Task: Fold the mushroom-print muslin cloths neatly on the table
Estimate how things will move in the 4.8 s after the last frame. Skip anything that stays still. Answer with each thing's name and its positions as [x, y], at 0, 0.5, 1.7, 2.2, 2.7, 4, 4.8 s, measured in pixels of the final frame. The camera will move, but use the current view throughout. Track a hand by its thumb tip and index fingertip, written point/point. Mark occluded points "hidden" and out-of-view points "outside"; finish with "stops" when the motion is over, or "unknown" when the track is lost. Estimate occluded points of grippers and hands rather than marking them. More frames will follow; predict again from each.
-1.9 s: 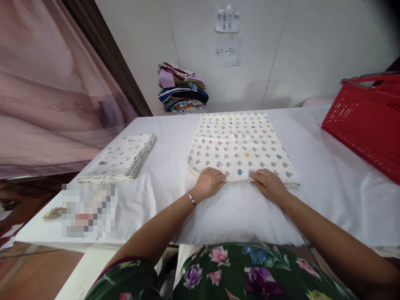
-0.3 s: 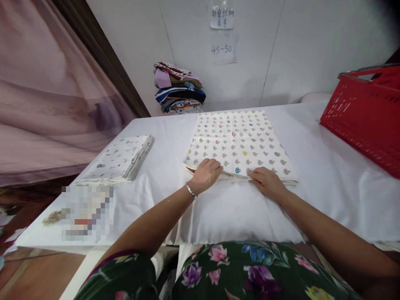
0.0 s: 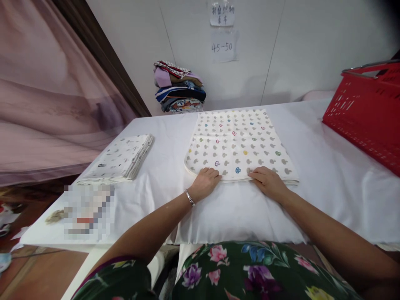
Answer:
left hand: [218, 178]/[219, 181] [219, 179]/[218, 182] [217, 181]/[219, 181] [215, 177]/[217, 178] [214, 177]/[220, 178] [212, 183]/[217, 180] [190, 171]/[189, 174]
right hand: [253, 178]/[247, 178] [254, 178]/[247, 178] [254, 179]/[248, 178] [253, 178]/[248, 177] [256, 177]/[252, 178] [226, 182]/[224, 183] [218, 178]/[218, 180]

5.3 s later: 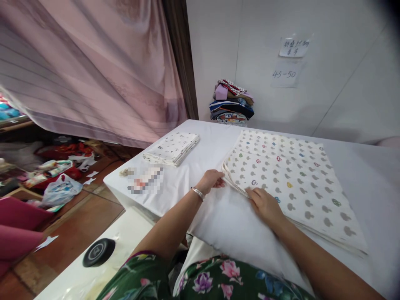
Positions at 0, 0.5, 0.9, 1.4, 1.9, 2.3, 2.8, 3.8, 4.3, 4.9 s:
cream mushroom-print muslin cloth: [286, 173] [286, 174] [283, 173] [280, 171] [281, 171] [280, 170] [280, 170] [281, 170] [283, 170] [279, 169]
left hand: [225, 177]/[223, 178] [222, 180]/[221, 182] [222, 180]/[219, 183] [224, 177]/[222, 183] [224, 178]/[221, 183] [224, 177]/[221, 182] [223, 177]/[222, 182] [224, 175]/[221, 183] [217, 181]/[215, 186] [218, 180]/[214, 185]
right hand: [251, 197]/[245, 192] [241, 198]/[236, 191] [226, 180]/[224, 180] [226, 180]/[225, 182] [239, 172]/[236, 173] [227, 179]/[224, 183] [227, 179]/[224, 180] [225, 187]/[219, 182] [245, 206]/[237, 200] [329, 243]/[317, 226]

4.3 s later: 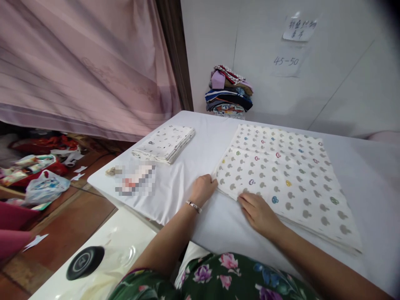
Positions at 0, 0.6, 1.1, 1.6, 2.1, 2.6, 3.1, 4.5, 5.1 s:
left hand: [214, 181]/[211, 186] [215, 180]/[211, 184] [240, 192]/[240, 185] [259, 202]/[260, 203] [260, 201]/[259, 203] [260, 200]/[259, 202] [264, 206]/[265, 202] [266, 207]/[264, 208] [233, 197]/[243, 198]
right hand: [244, 209]/[236, 201] [328, 244]/[316, 227] [338, 242]/[327, 232] [316, 230]/[304, 223] [331, 234]/[318, 228] [334, 235]/[321, 230] [330, 239]/[319, 230] [341, 246]/[321, 229] [342, 250]/[324, 230]

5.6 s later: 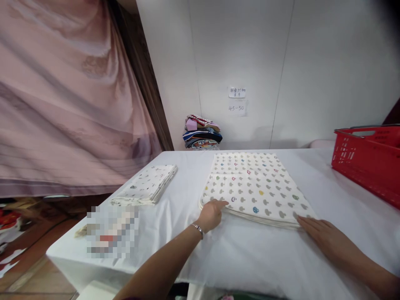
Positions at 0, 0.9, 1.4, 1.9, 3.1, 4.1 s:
left hand: [216, 212]/[228, 204] [209, 212]/[219, 208] [212, 220]/[219, 219] [210, 186]/[212, 183] [213, 160]/[212, 159] [216, 161]/[212, 160]

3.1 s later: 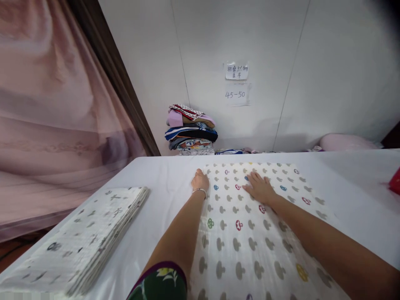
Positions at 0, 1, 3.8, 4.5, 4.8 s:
cream mushroom-print muslin cloth: [262, 227] [263, 226] [304, 240] [261, 262] outside
left hand: [205, 176]/[203, 173] [210, 178]/[204, 174] [143, 125]/[139, 123] outside/[130, 288] outside
right hand: [243, 187]/[246, 177] [278, 181]/[278, 177] outside outside unknown

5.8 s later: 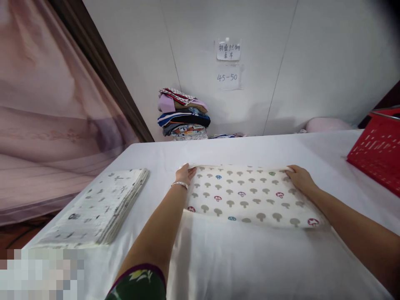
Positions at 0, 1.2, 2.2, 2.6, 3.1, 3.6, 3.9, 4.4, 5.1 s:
cream mushroom-print muslin cloth: [247, 195] [235, 191] stops
left hand: [189, 164]/[189, 165] [179, 186]/[174, 190] unknown
right hand: [287, 172]/[284, 170] [243, 166]/[242, 167] [242, 169]/[245, 168] [250, 167]/[252, 166] [250, 167]/[251, 168] [249, 168]/[250, 170] [249, 167]/[250, 170] [248, 167]/[251, 169] [251, 167]/[254, 168]

